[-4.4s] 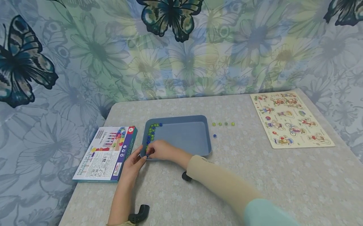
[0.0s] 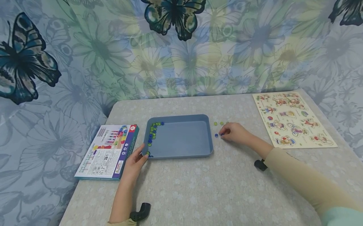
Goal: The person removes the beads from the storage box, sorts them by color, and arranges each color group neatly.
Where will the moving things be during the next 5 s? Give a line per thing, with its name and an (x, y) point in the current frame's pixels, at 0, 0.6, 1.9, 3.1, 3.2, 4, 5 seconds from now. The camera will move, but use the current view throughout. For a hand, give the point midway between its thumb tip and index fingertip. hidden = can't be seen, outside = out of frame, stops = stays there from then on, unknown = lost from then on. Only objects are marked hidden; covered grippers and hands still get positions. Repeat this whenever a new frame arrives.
green glass bead: (149, 153) (149, 153) hidden (149, 151) (150, 149) (220, 117) (241, 123)
right hand: (216, 136) (204, 123) (143, 154) (145, 152) (146, 150) (215, 118) (235, 124)

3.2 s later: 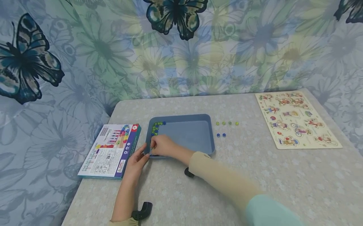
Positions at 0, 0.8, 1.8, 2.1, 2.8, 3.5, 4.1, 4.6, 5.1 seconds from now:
green glass bead: (152, 149) (222, 117) (243, 123) stops
right hand: (148, 150) (217, 118) (238, 124) (238, 124) (224, 118) (173, 152) (150, 153) (146, 153) (146, 153)

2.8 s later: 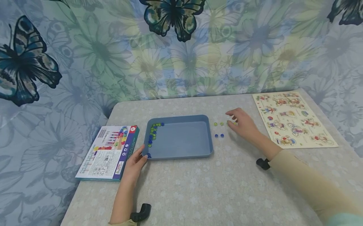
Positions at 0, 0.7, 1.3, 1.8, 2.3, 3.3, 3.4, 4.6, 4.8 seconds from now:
blue glass bead: (149, 154) (149, 154) (149, 154) (148, 153) (149, 153) (170, 142) (181, 137) (228, 134) (228, 134)
right hand: (221, 119) (171, 153) (149, 154) (144, 154) (144, 154) (166, 144) (177, 139) (224, 136) (224, 136)

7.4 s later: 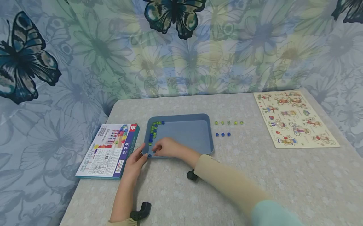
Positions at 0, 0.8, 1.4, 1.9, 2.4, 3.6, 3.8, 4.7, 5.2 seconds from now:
blue glass bead: (150, 155) (149, 154) (149, 155) (151, 150) (173, 140) (235, 134) stops
right hand: (150, 153) (145, 155) (144, 155) (147, 151) (169, 142) (230, 135) (230, 135) (229, 133) (201, 128)

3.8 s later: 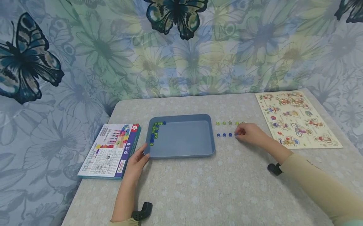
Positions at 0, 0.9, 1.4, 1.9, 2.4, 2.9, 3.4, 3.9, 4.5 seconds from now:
green glass bead: (152, 144) (152, 144) (152, 144) (152, 144) (151, 144) (151, 144) (152, 145) (164, 138) (211, 129)
right hand: (231, 136) (231, 134) (203, 128) (161, 142) (147, 145) (147, 147) (147, 149) (159, 140) (206, 130)

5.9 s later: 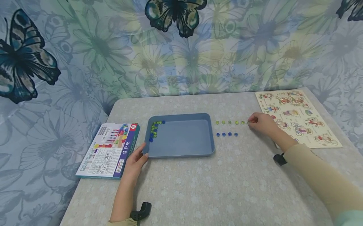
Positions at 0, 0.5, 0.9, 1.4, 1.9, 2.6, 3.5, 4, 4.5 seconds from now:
green glass bead: (155, 136) (155, 136) (155, 136) (155, 136) (155, 136) (155, 136) (155, 136) (163, 132) (195, 125)
right hand: (244, 123) (244, 122) (242, 117) (208, 121) (172, 131) (151, 136) (149, 138) (158, 133) (191, 126)

